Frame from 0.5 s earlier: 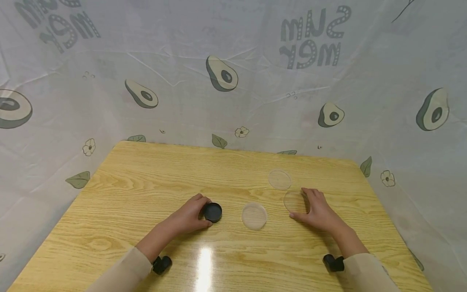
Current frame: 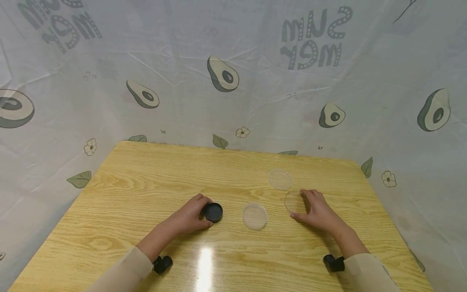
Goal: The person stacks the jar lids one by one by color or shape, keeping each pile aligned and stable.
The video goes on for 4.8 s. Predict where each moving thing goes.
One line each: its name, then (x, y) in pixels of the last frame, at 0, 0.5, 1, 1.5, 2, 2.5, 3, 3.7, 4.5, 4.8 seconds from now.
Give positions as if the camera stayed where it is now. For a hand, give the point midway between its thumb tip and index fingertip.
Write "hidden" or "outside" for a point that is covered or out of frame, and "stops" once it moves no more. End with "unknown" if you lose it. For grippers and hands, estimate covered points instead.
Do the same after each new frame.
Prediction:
clear transparent jar lid: (296, 202) (296, 204) (299, 212) (301, 218) (302, 221) stops
right hand: (299, 202) (300, 204) (303, 212) (304, 218) (304, 222) (304, 222) (305, 222) (302, 197) (291, 180) (286, 179)

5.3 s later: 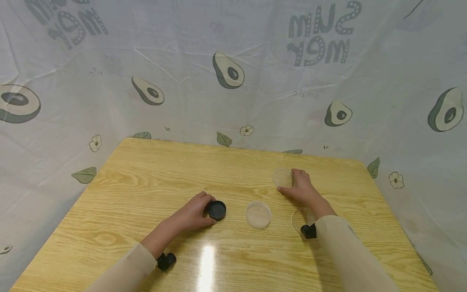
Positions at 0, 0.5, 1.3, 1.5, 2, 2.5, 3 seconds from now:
frosted translucent jar lid: (284, 179) (284, 180) (295, 188) (299, 192) (305, 210) (309, 220) (308, 222)
right hand: (289, 178) (289, 179) (300, 188) (303, 193) (309, 210) (314, 220) (313, 224)

